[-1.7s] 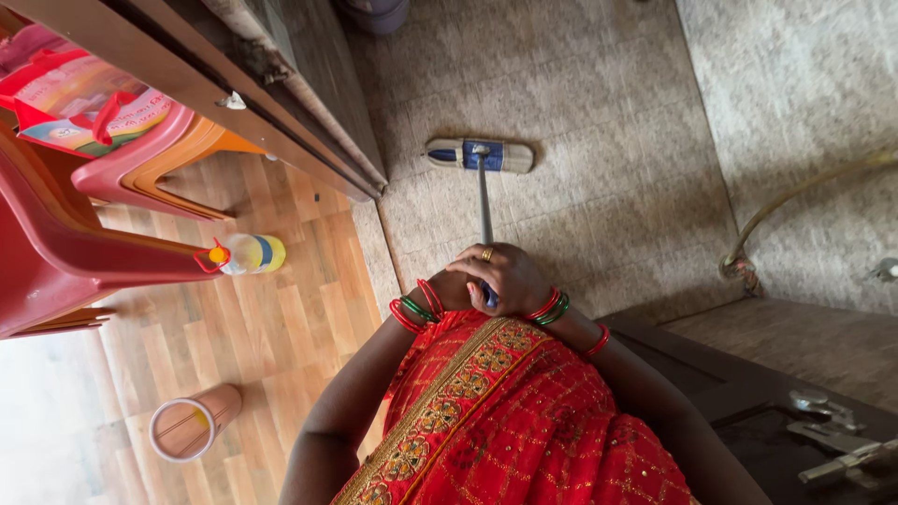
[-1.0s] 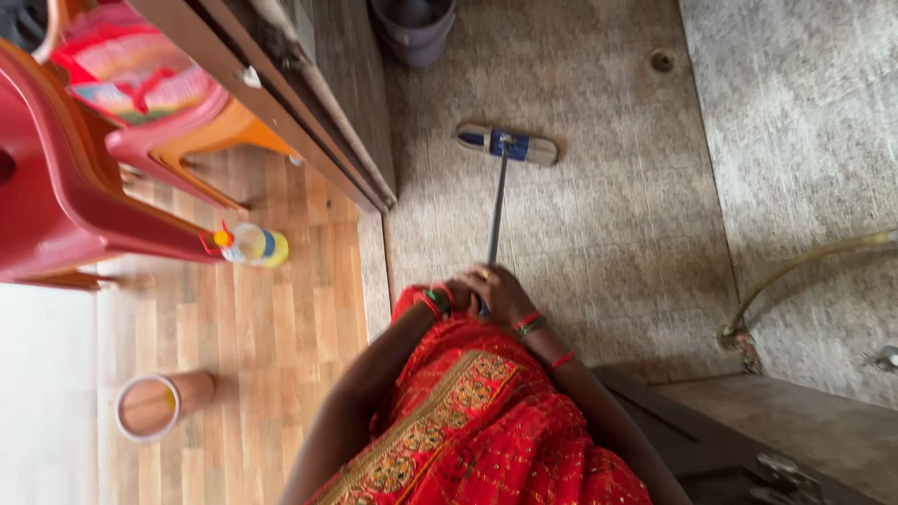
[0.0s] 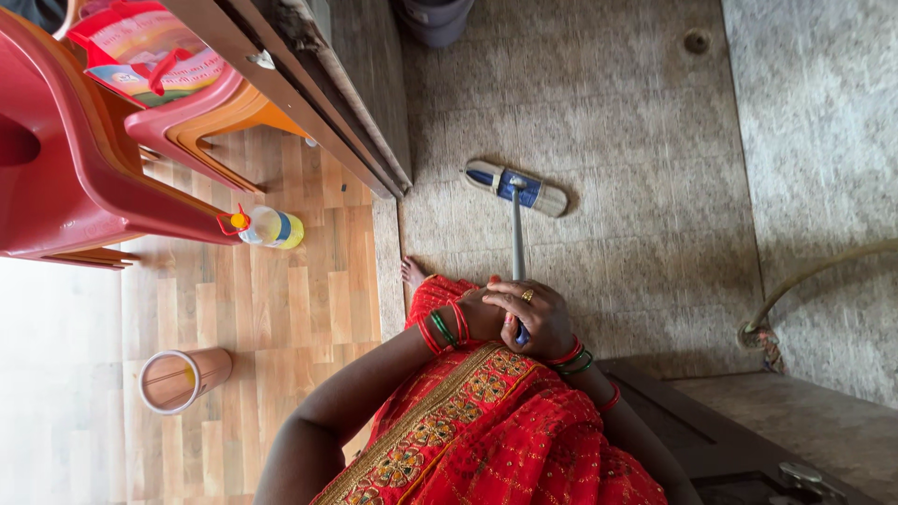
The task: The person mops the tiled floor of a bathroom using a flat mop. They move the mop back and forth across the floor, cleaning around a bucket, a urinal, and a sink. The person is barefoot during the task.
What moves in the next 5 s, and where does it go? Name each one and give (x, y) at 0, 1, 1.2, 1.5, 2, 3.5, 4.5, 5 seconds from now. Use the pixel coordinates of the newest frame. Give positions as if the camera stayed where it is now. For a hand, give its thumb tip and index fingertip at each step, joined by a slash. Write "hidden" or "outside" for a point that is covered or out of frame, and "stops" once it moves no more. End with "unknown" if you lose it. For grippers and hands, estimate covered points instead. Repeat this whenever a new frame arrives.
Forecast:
blue flat mop with grey handle: (516, 202) (536, 120) (530, 139) (538, 163) (559, 121) (561, 119) (548, 160) (568, 95)
left hand: (514, 326)/(516, 320) (502, 280)/(509, 272) (497, 278)/(507, 276) (483, 287)/(497, 280) (471, 258)/(488, 252) (528, 257)/(533, 250) (534, 289)/(549, 281) (510, 244)/(519, 240)
right hand: (507, 311)/(489, 297) (501, 264)/(486, 240) (496, 260)/(479, 236) (491, 269)/(476, 248) (483, 238)/(472, 215) (514, 249)/(506, 223) (530, 273)/(516, 256) (509, 226)/(503, 207)

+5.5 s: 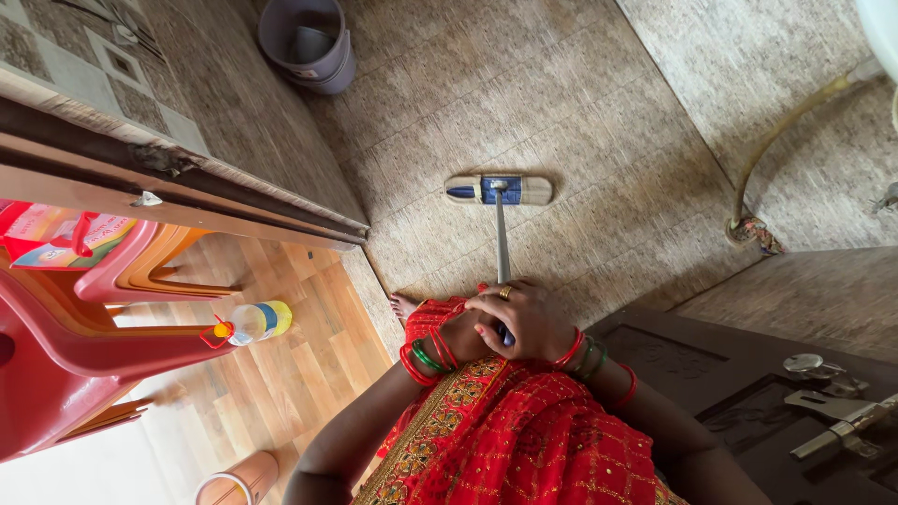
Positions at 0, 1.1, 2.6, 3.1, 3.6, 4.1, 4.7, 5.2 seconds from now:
blue flat mop with grey handle: (500, 203) (509, 139) (513, 144) (502, 125) (503, 94) (484, 192) (477, 117) (493, 175)
left hand: (505, 334)/(515, 324) (499, 272)/(507, 265) (533, 261)/(539, 247) (525, 262)/(530, 249) (520, 248)/(521, 233) (553, 278)/(555, 269) (541, 250)/(536, 242) (578, 249)/(574, 246)
right hand: (482, 323)/(472, 303) (484, 266)/(473, 247) (516, 246)/(525, 257) (509, 253)/(518, 253) (510, 252)/(521, 252) (544, 297)/(553, 293) (540, 262)/(531, 232) (586, 263)/(563, 256)

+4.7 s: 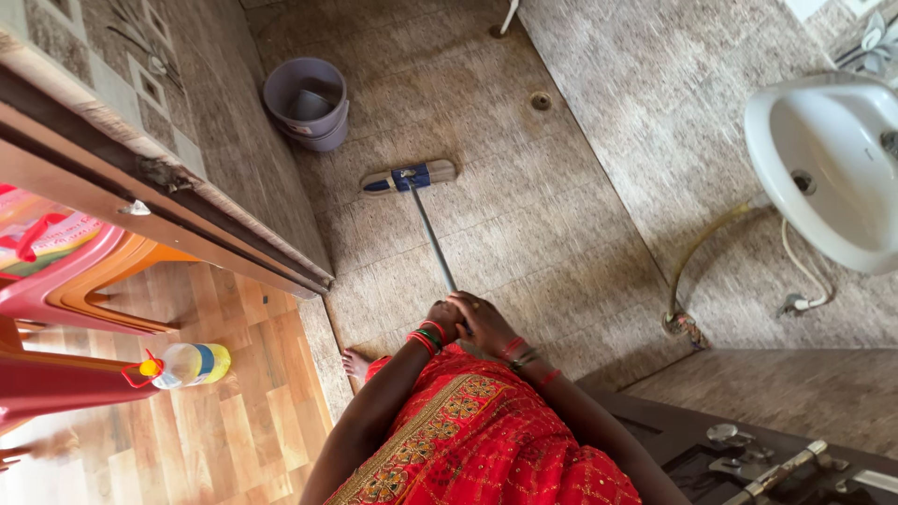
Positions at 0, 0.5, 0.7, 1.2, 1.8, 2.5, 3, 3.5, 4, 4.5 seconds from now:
blue flat mop with grey handle: (414, 192) (420, 235) (425, 246) (411, 200) (415, 161) (442, 123) (451, 74) (461, 91) (458, 89) (437, 54)
left hand: (464, 321)/(460, 313) (494, 317)/(491, 315) (503, 320)/(502, 315) (484, 301)/(485, 300) (495, 250)/(495, 246) (501, 199)/(504, 188) (503, 169)/(502, 158) (535, 158)/(535, 153) (530, 170)/(529, 162) (498, 153)/(491, 149)
right hand: (457, 323)/(451, 294) (492, 313)/(471, 305) (499, 311)/(478, 311) (475, 286)/(457, 286) (482, 231)/(462, 225) (486, 164)/(468, 169) (494, 156)/(478, 151) (531, 122)/(529, 129) (529, 150)/(528, 157) (503, 135)/(487, 104)

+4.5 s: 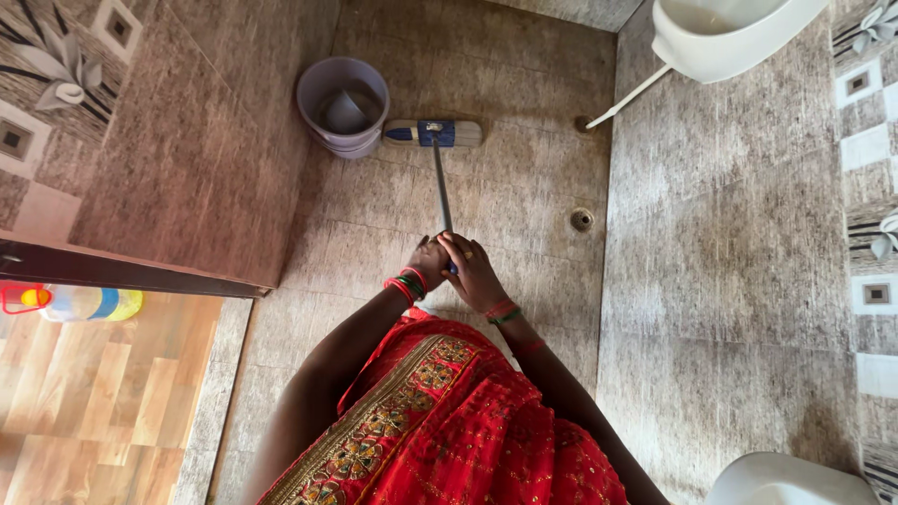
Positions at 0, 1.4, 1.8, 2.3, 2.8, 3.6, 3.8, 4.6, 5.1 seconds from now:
blue flat mop with grey handle: (436, 149) (450, 80) (459, 110) (464, 75) outside (546, 17) (537, 7) outside outside
left hand: (449, 267)/(446, 257) (479, 210)/(481, 204) (539, 225)/(539, 225) (537, 195)/(537, 193) (522, 139)/(522, 135) (595, 140)/(602, 134) (600, 116)/(604, 113) outside (563, 29)/(566, 10)
right hand: (442, 273)/(441, 236) (473, 214)/(464, 182) (530, 208)/(511, 188) (531, 156)/(514, 155) (530, 118)/(524, 89) (633, 98)/(616, 101) (639, 70)/(625, 77) outside outside

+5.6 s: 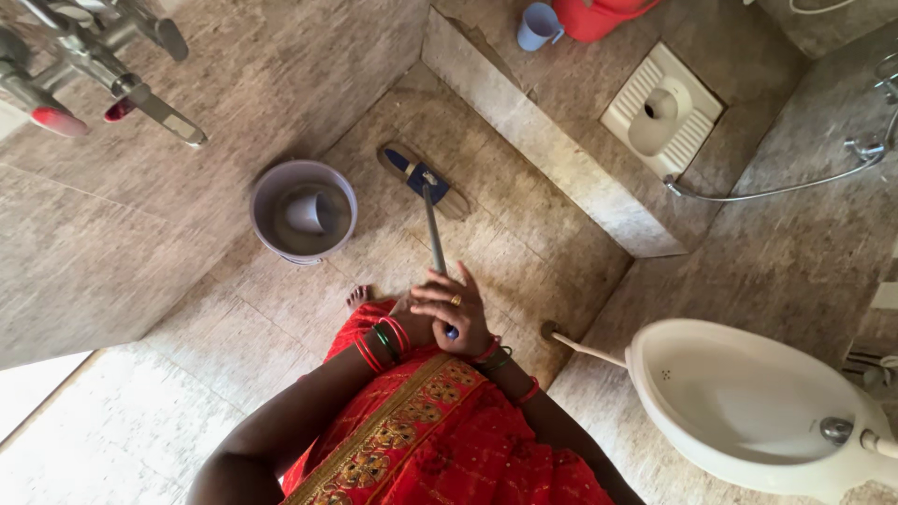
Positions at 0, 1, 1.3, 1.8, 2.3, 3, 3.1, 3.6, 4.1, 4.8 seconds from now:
blue flat mop with grey handle: (428, 196) (424, 122) (412, 108) (366, 196) (377, 209) (456, 159) (454, 168) (405, 247) (439, 223) (448, 220)
left hand: (436, 299)/(436, 278) (411, 229)/(416, 217) (408, 227)/(417, 208) (318, 310)/(331, 294) (312, 317)/(333, 294) (415, 266)/(439, 241) (403, 280)/(430, 247) (334, 329)/(356, 317) (349, 311)/(368, 299) (341, 323)/(365, 304)
right hand: (439, 308)/(418, 310) (397, 204)/(386, 186) (380, 204)/(368, 188) (291, 287)/(286, 267) (278, 293)/(278, 266) (399, 260)/(395, 239) (391, 270)/(389, 250) (312, 312)/(320, 289) (307, 307)/(302, 289) (328, 302)/(332, 284)

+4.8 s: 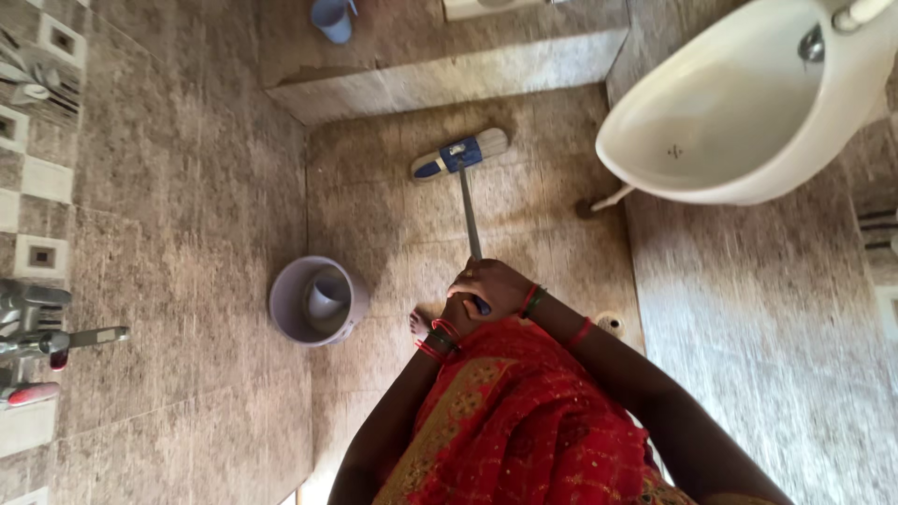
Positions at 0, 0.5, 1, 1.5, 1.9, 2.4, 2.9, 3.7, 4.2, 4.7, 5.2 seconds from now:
blue flat mop with grey handle: (462, 168) (492, 208) (482, 143) (490, 161) (521, 213) (518, 174) (525, 135) (546, 219) (548, 193) (553, 207) (533, 231)
left hand: (490, 313)/(487, 286) (491, 334)/(496, 317) (494, 273)/(495, 250) (512, 298)/(515, 272) (504, 334)/(514, 320) (514, 313)/(524, 295) (529, 291)/(537, 265) (605, 334)/(614, 322) (609, 337)/(610, 329) (645, 324)/(652, 312) (677, 295)/(676, 290)
right hand: (467, 305)/(454, 294) (484, 326)/(464, 324) (474, 276)/(459, 263) (495, 290)/(480, 279) (488, 318)/(482, 306) (509, 291)/(500, 291) (522, 281)/(510, 254) (586, 313)/(570, 302) (602, 335)/(590, 316) (630, 321)/(619, 306) (681, 309)/(657, 303)

